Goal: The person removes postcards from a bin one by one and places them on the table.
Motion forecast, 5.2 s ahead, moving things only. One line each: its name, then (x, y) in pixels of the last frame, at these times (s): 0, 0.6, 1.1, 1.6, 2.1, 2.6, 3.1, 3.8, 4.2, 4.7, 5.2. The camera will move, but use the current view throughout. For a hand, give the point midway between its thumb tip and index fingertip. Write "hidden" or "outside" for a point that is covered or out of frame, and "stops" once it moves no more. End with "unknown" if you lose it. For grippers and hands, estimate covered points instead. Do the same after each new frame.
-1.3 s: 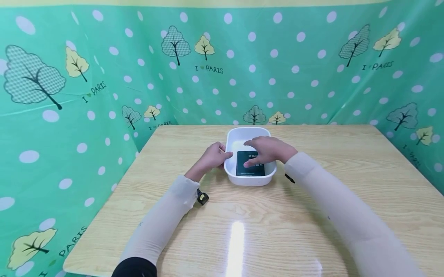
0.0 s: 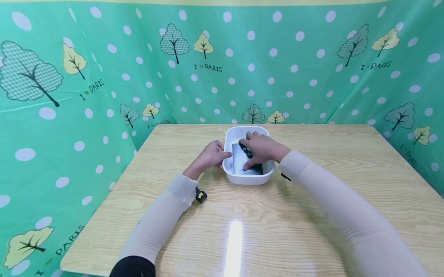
dark green postcard with horizontal white text: (248, 159) (250, 154) (262, 134) (284, 139) (292, 148) (289, 155) stops
right hand: (238, 155) (246, 138) (261, 114) (282, 122) (290, 138) (286, 146) (284, 146) (276, 129) (258, 131) (248, 141) (242, 156)

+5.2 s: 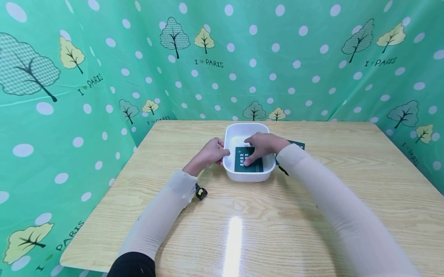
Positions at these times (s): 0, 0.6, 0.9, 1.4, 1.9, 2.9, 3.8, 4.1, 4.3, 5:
dark green postcard with two text columns: (248, 159) (249, 158) (248, 156) (250, 151) (253, 141) (284, 123) (291, 149) (290, 151) stops
right hand: (243, 153) (242, 153) (241, 150) (243, 141) (249, 123) (290, 102) (289, 138) (287, 141) (287, 143) (284, 137)

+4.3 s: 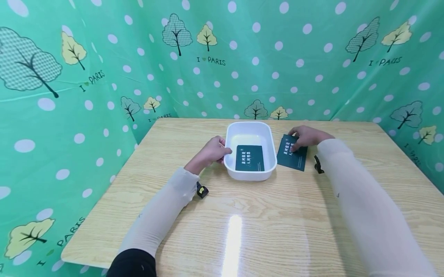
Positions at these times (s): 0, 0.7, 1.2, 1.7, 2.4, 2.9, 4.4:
dark green postcard with two text columns: (250, 158) (250, 158) (250, 158) (250, 158) (250, 158) (249, 155) (256, 134)
right hand: (288, 142) (286, 136) (266, 126) (250, 136) (245, 153) (244, 150) (257, 114)

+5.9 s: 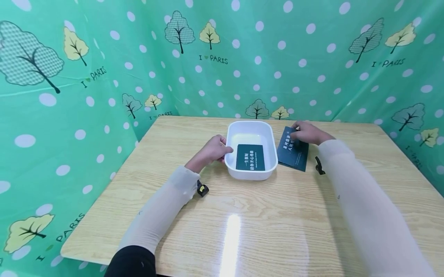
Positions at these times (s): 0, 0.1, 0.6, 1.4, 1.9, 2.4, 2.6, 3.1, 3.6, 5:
dark green postcard with two text columns: (293, 148) (292, 149) (292, 153) (288, 156) stops
dark green postcard with uneven text columns: (250, 157) (250, 157) (250, 157) (250, 157) (250, 157) (250, 157) (250, 157) (250, 157) (250, 157) (250, 145)
right hand: (289, 133) (289, 136) (288, 141) (288, 135) (274, 124) (253, 130) (248, 135) (246, 147) (245, 152) (246, 130)

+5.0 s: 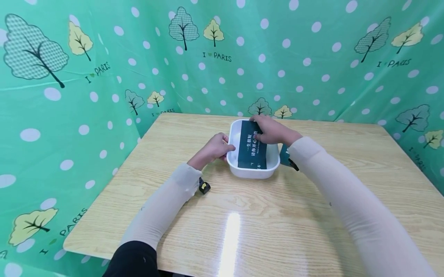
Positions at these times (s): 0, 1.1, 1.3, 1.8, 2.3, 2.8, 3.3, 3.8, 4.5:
dark green postcard with uneven text columns: (253, 144) (257, 122) (261, 116) (276, 108) (294, 112) (301, 128) (299, 143) (298, 150) (297, 155)
right hand: (249, 128) (258, 105) (263, 99) (281, 89) (296, 91) (301, 105) (298, 125) (293, 136) (292, 142)

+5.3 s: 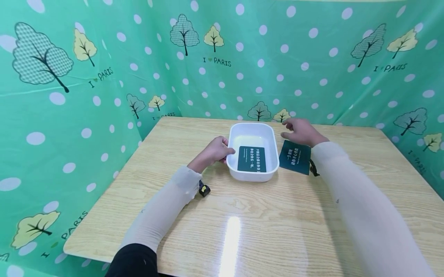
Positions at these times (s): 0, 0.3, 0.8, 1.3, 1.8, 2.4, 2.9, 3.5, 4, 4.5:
dark green postcard with long text columns: (252, 158) (252, 158) (252, 158) (252, 158) (252, 159) (252, 155) (253, 150) (256, 145) (258, 132) (268, 120)
right hand: (281, 129) (269, 129) (253, 138) (248, 150) (247, 153) (247, 147) (249, 141) (254, 129) (259, 113) (272, 99)

